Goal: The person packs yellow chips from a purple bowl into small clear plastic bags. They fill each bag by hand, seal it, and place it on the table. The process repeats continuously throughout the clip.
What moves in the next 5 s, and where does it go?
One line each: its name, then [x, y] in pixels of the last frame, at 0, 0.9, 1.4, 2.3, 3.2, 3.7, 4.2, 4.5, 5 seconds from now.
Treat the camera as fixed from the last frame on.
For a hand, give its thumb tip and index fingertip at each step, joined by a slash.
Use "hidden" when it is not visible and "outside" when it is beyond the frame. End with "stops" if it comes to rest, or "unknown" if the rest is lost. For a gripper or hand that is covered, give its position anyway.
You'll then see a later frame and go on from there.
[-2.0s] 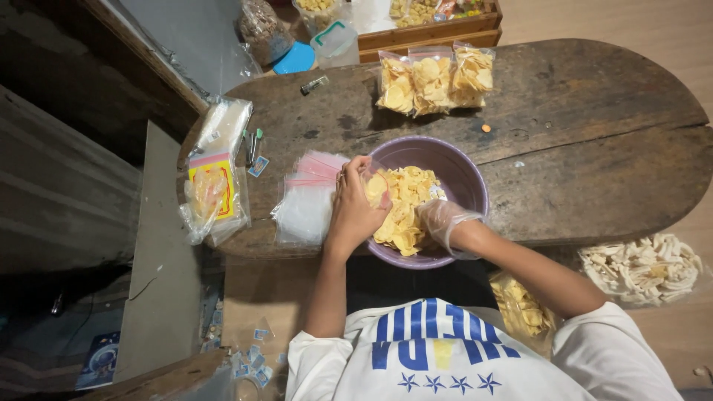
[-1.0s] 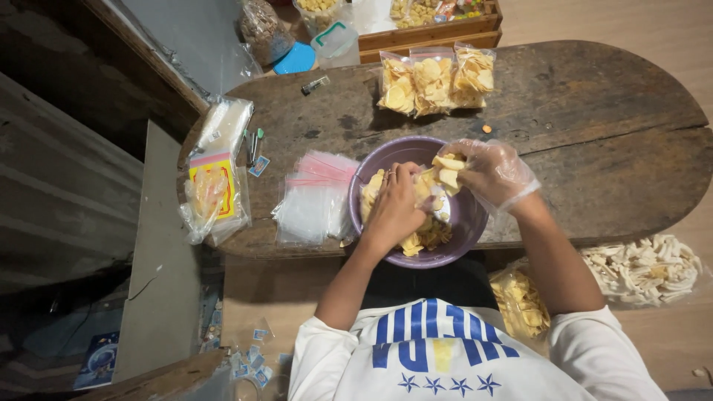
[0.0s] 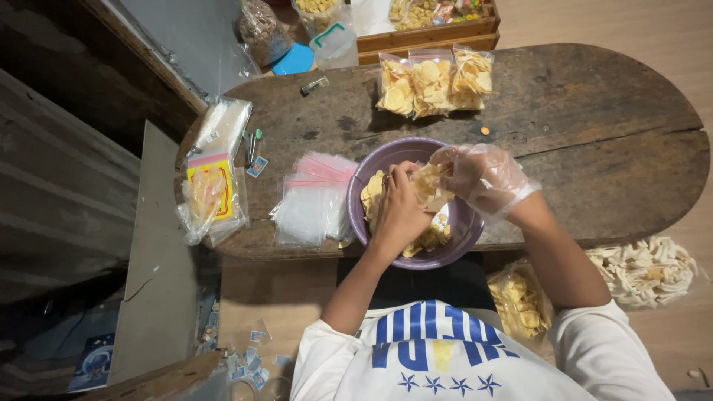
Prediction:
clear zip bag of yellow chips: [430, 187] [395, 184] [349, 183] [383, 182] [409, 185] [410, 196] [402, 184] stops
left hand: [437, 207]/[415, 172] [421, 188]/[392, 162] [372, 173]/[328, 152] [401, 184]/[371, 147] [423, 203]/[395, 155] [430, 221]/[422, 192] [421, 208]/[414, 177] [417, 205]/[414, 175] [421, 202]/[415, 173]
right hand: [437, 179]/[436, 167] [442, 186]/[443, 186] [430, 218]/[431, 216] [440, 202]/[447, 193] [425, 202]/[420, 199] [431, 183]/[425, 182] [418, 181]/[411, 172] [419, 172]/[408, 162] [434, 168]/[415, 155]

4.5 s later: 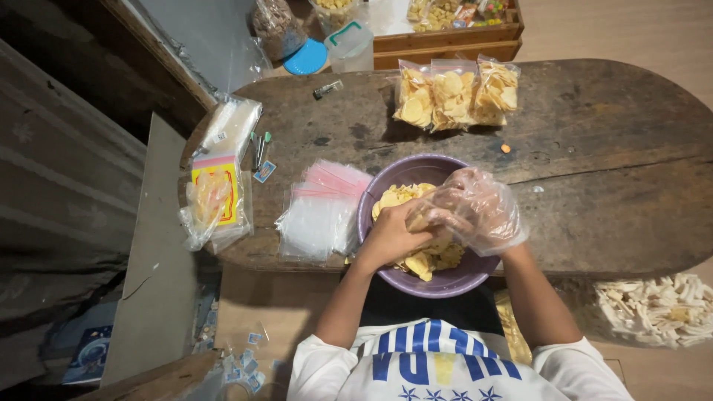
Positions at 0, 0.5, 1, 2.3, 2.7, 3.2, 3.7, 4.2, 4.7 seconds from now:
clear zip bag of yellow chips: [421, 218] [425, 222] [402, 207] [406, 203] [408, 207] [439, 224] [445, 226] [430, 221] [400, 209]
left hand: [435, 239]/[433, 206] [439, 236]/[435, 204] [408, 219]/[394, 208] [412, 214]/[396, 202] [413, 215]/[396, 200] [453, 247]/[446, 212] [462, 260]/[446, 212] [452, 240]/[446, 205] [422, 217]/[409, 191]
right hand: [442, 212]/[431, 198] [459, 209]/[438, 190] [443, 228]/[433, 219] [440, 230]/[446, 215] [440, 234]/[447, 228] [470, 205]/[461, 193] [459, 203]/[453, 195] [466, 189]/[460, 188] [434, 228]/[437, 223]

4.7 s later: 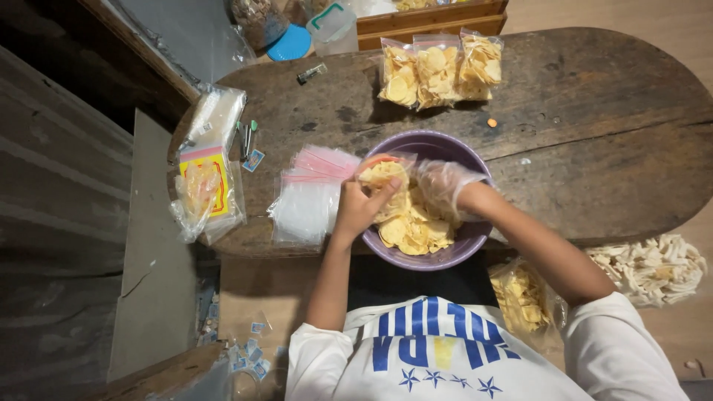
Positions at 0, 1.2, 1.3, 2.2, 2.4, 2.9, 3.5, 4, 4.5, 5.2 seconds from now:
clear zip bag of yellow chips: [387, 180] [421, 195] [422, 196] [420, 207] [419, 206] [419, 208] [411, 201] [408, 192] [409, 189] [409, 180]
left hand: [408, 187]/[395, 163] [438, 217]/[430, 181] [437, 218]/[429, 181] [437, 215]/[435, 187] [434, 212]/[433, 184] [431, 207]/[432, 186] [418, 184]/[411, 175] [407, 171]/[402, 159] [425, 204]/[407, 159] [418, 198]/[402, 150]
right hand: [423, 201]/[426, 196] [445, 181]/[433, 180] [440, 183]/[429, 182] [419, 191]/[416, 176] [415, 194]/[413, 178] [417, 188]/[419, 170] [430, 177]/[431, 178] [421, 166]/[424, 162] [428, 167]/[430, 165] [419, 187]/[418, 167]

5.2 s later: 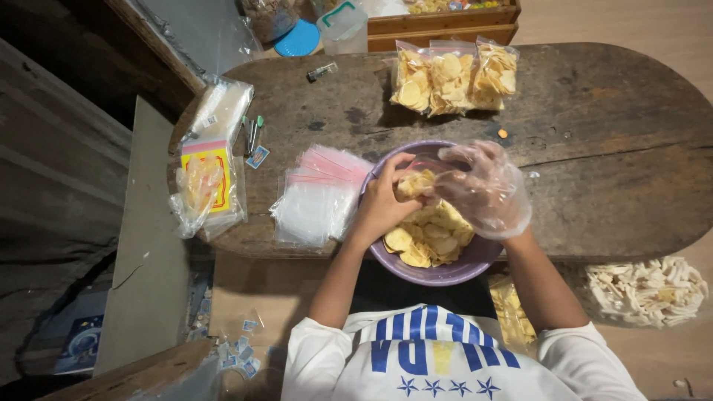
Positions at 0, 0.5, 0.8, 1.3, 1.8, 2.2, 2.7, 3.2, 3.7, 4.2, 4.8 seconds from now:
clear zip bag of yellow chips: [418, 188] [430, 196] [431, 220] [438, 221] [432, 224] [436, 228] [435, 226] [433, 228] stops
left hand: [426, 207]/[412, 158] [443, 229]/[431, 173] [449, 252]/[446, 198] [448, 242]/[446, 201] [450, 247]/[450, 207] [455, 243]/[452, 208] [454, 235]/[452, 216] [448, 231]/[445, 209] [440, 213]/[440, 201] [424, 200]/[431, 196] [428, 202]/[432, 202]
right hand: [428, 196]/[428, 176] [436, 209]/[450, 195] [429, 229]/[441, 203] [438, 211]/[446, 190] [483, 222]/[490, 211] [498, 230]/[505, 222] [466, 215]/[468, 208] [456, 206]/[455, 202] [452, 199]/[457, 202] stops

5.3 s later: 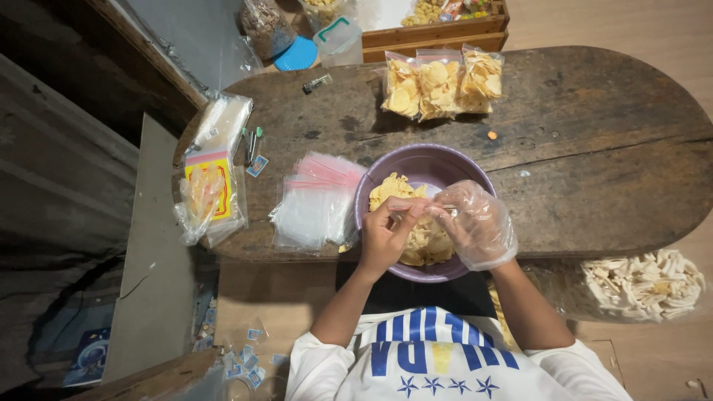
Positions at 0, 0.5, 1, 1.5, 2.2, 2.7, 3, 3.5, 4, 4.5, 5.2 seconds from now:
clear zip bag of yellow chips: [420, 231] [418, 231] [420, 233] [418, 228] [430, 210] [335, 112] [353, 98] [363, 94] stops
empty clear zip bag: hidden hidden hidden hidden hidden hidden hidden hidden hidden [318, 188] [278, 185]
left hand: [420, 205]/[424, 204] [413, 204]/[412, 207] [413, 207]/[418, 211] [395, 198]/[410, 206] [438, 248]/[418, 212] [353, 132]/[325, 115] [360, 110]/[330, 90] [365, 119]/[358, 94] [353, 100]/[344, 85] [337, 182]/[305, 171] [271, 188]/[274, 174]
right hand: [421, 211]/[426, 210] [421, 207]/[432, 211] [421, 213]/[423, 211] [441, 210]/[445, 209] [457, 184]/[473, 188] [458, 185]/[464, 185] [449, 188]/[454, 186] [445, 187]/[448, 188] [441, 195]/[446, 192] [437, 187]/[442, 185] [435, 195]/[439, 193]

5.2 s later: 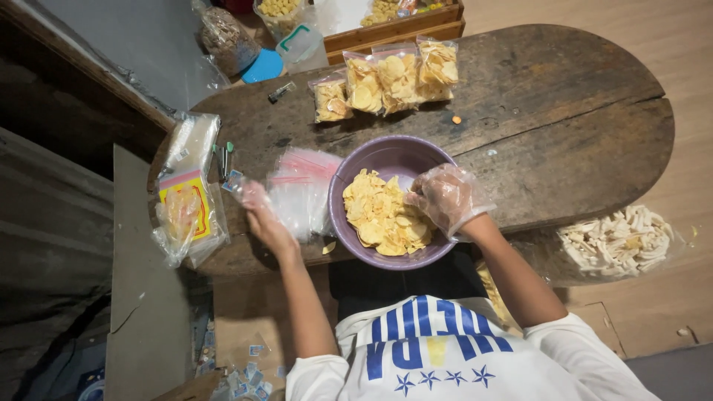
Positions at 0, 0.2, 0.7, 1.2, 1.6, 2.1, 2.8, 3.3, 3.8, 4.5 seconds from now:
empty clear zip bag: [254, 198] [233, 213] [385, 182] [385, 160] [370, 167] [367, 174] [368, 171] [375, 178] [374, 181] [388, 192]
left hand: [248, 201]/[250, 187] [243, 222]/[226, 202] [387, 192]/[386, 164] [393, 193]/[389, 178] [393, 194]/[379, 197] [380, 191]/[379, 188] [372, 193]/[375, 190] [375, 193]/[373, 195] [381, 197]/[379, 199] [387, 192]/[396, 171]
right hand: [409, 187]/[413, 185] [406, 186]/[410, 184] [394, 187]/[391, 179] [401, 156]/[401, 155] [396, 171]/[401, 164] [385, 197]/[388, 191] [383, 201]/[389, 195] [385, 196]/[388, 179] [384, 211]/[371, 177] [388, 204]/[380, 187]

